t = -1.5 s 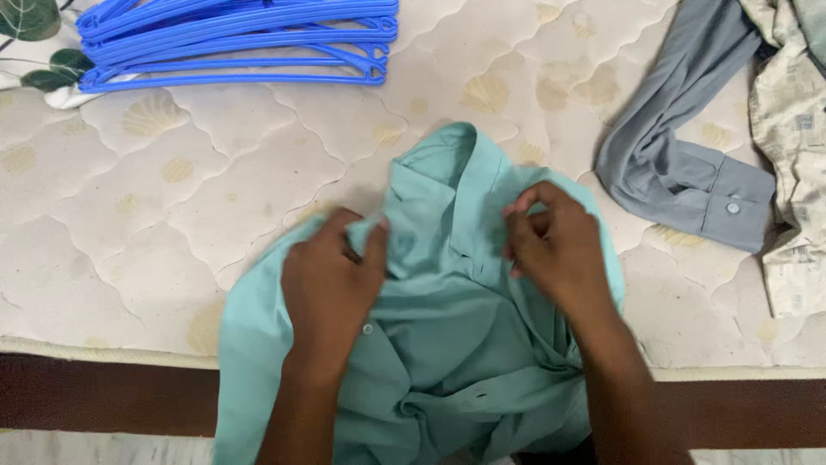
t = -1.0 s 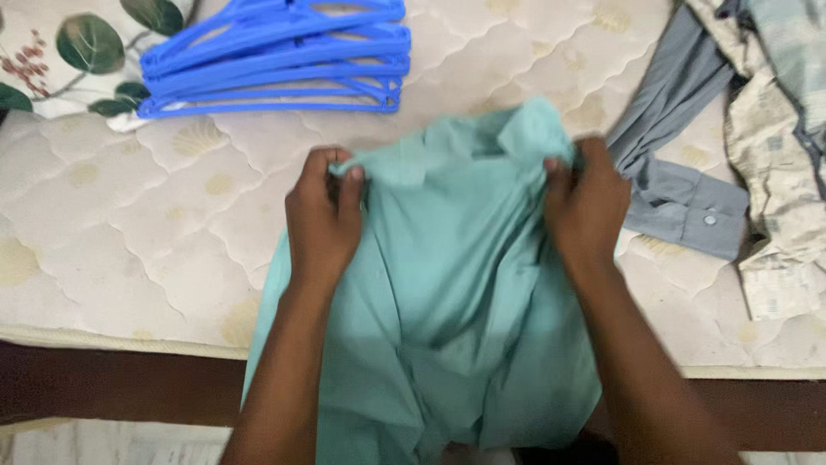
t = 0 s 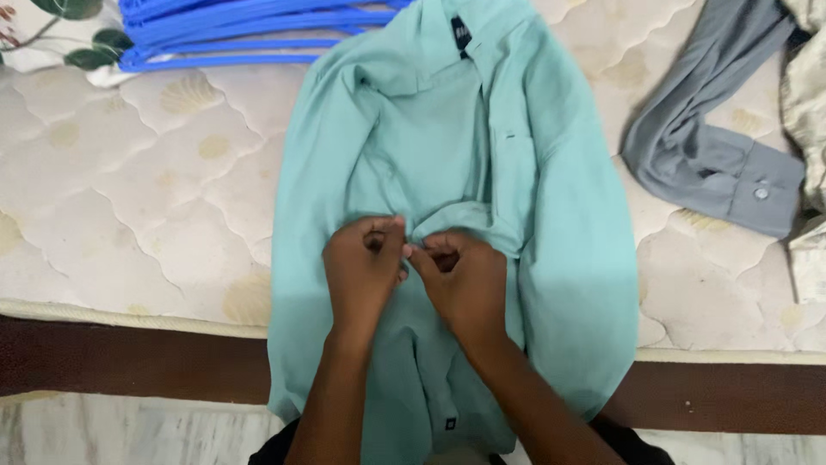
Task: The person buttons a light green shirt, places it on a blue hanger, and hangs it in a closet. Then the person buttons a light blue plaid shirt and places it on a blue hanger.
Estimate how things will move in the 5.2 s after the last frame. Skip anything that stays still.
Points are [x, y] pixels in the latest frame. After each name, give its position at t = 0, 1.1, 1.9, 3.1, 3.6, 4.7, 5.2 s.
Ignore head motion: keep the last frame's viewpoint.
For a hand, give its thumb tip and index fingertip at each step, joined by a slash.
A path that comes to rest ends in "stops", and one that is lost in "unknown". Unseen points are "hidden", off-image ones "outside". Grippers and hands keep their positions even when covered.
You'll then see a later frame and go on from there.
light green shirt: [452, 220] [453, 226] [451, 233] [455, 238] [460, 237] [454, 237] [456, 206]
left hand: [400, 220]/[403, 231] [434, 255]/[434, 256] [372, 218]/[380, 221] [439, 256]/[430, 273] [436, 249]/[420, 277] [381, 230]/[367, 227] [371, 203]/[341, 215]
right hand: [411, 247]/[423, 247] [449, 251]/[447, 260] [480, 215]/[478, 225] [456, 250]/[478, 229] [455, 250]/[485, 222] [441, 261]/[464, 231] [472, 256]/[471, 199]

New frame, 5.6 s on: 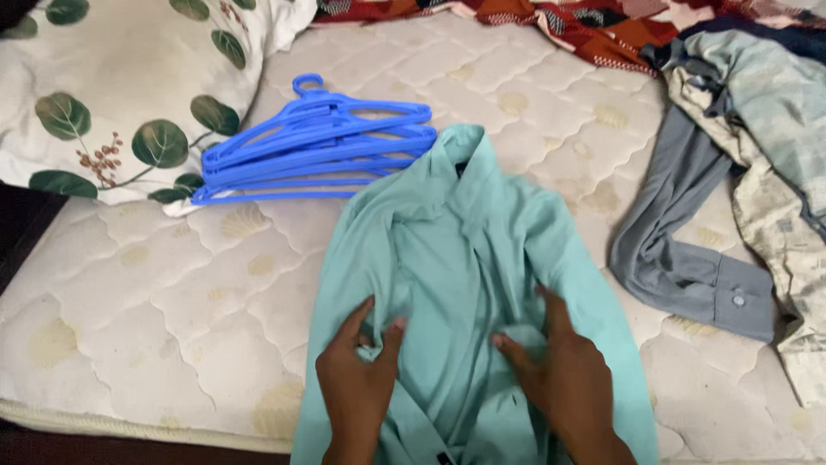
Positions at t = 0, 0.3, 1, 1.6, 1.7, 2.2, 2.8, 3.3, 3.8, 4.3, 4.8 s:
light green shirt: [471, 316] [474, 310] [494, 391] [507, 433] [500, 432] [495, 403] [497, 317] [494, 299] [504, 318] [495, 334] [494, 338]
blue plastic hanger: [316, 116] [316, 116] [316, 116] [316, 116] [316, 116] [316, 116] [331, 96] [344, 81] [332, 136] [342, 236] [398, 229]
left hand: [402, 323]/[369, 298] [378, 323]/[364, 319] [344, 399]/[325, 399] [434, 340]/[427, 319] [439, 343]/[430, 301] [377, 224]/[376, 208] [340, 121]/[342, 111] [335, 94]/[346, 89] [329, 221]/[317, 207] [345, 300]/[342, 292] [407, 286]/[401, 278]
right hand: [494, 337]/[538, 298] [552, 323]/[574, 320] [672, 388]/[669, 350] [536, 365]/[527, 334] [538, 366]/[526, 331] [517, 326]/[510, 302] [500, 319]/[500, 310] [497, 312]/[498, 302] [509, 298]/[521, 275] [544, 283]/[546, 257] [588, 256]/[592, 237]

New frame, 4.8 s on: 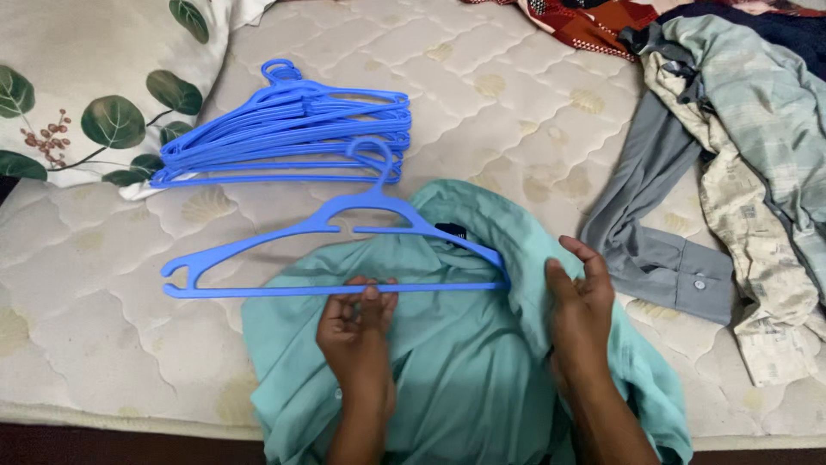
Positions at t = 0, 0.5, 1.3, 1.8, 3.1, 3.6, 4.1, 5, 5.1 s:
light green shirt: [458, 342] [461, 349] [461, 357] [467, 364] [470, 374] stops
blue plastic hanger: [361, 236] [401, 246] [444, 246] [480, 248] [468, 264] [462, 264] [465, 266] [457, 262] [456, 262]
left hand: [372, 293]/[367, 284] [424, 292]/[418, 279] [432, 306]/[419, 281] [387, 315]/[368, 278] [463, 310]/[453, 303] [470, 325]/[466, 321] [480, 333]/[480, 335] [472, 321]/[473, 318] [469, 323]/[470, 318]
right hand: [548, 262]/[553, 242] [501, 280]/[501, 273] [515, 267]/[519, 240] [543, 256]/[544, 247] [516, 286]/[527, 265] [512, 298]/[514, 290] [524, 285]/[516, 272] [495, 322]/[493, 324] [492, 323]/[491, 327]

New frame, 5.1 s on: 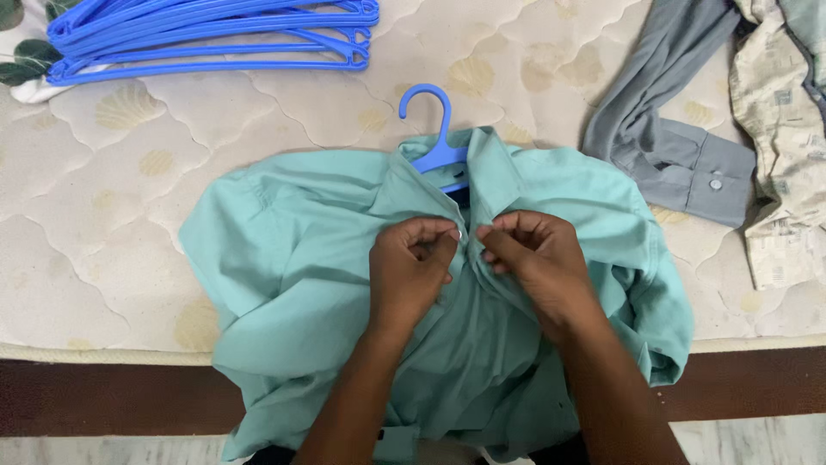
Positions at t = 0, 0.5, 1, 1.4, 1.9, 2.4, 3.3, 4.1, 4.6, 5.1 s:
blue plastic hanger: [439, 159] [444, 156] [445, 156] [447, 148] [453, 172] [451, 173] [443, 158] [444, 159] stops
left hand: [455, 235]/[456, 230] [460, 231]/[459, 226] [464, 230]/[454, 222] [477, 228]/[454, 178] [398, 190]/[384, 189] [365, 196]/[335, 186] [456, 232]/[436, 205] [462, 236]/[455, 237] [458, 238]/[446, 240] [463, 250]/[458, 246]
right hand: [481, 235]/[480, 239] [484, 231]/[494, 236] [480, 231]/[501, 240] [508, 204]/[538, 181] [533, 186]/[559, 168] [569, 177]/[576, 161] [476, 215]/[481, 190] [469, 227]/[473, 241] [483, 237]/[480, 237] [479, 250]/[484, 250]

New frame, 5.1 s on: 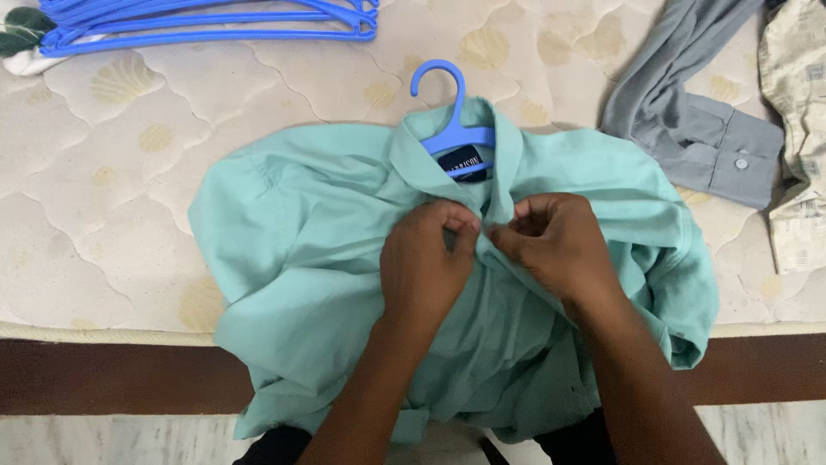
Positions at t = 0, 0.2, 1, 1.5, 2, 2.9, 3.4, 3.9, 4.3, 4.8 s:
left hand: [474, 232]/[469, 228] [474, 221]/[476, 218] [472, 221]/[482, 224] [472, 222]/[482, 223] [471, 223]/[482, 230] [469, 233]/[463, 231] [477, 227]/[481, 238] [482, 234]/[481, 243] [483, 225]/[480, 227] [480, 224]/[470, 235]

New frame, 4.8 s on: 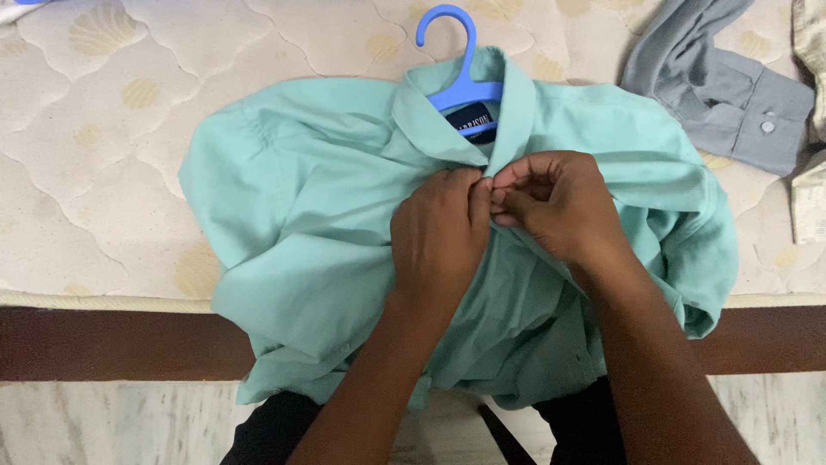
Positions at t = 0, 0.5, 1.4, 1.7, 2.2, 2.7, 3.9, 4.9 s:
left hand: [486, 183]/[474, 196] [489, 171]/[481, 173] [447, 163]/[445, 157] [426, 234]/[423, 225] [450, 246]/[437, 256] [482, 236]/[484, 239] [487, 237]/[481, 246] [475, 229]/[469, 243]
right hand: [498, 195]/[494, 191] [499, 182]/[499, 190] [501, 187]/[506, 186] [511, 241]/[520, 230] [524, 229]/[527, 215] [504, 244]/[509, 229] [505, 247]/[505, 224] [532, 228]/[538, 215]

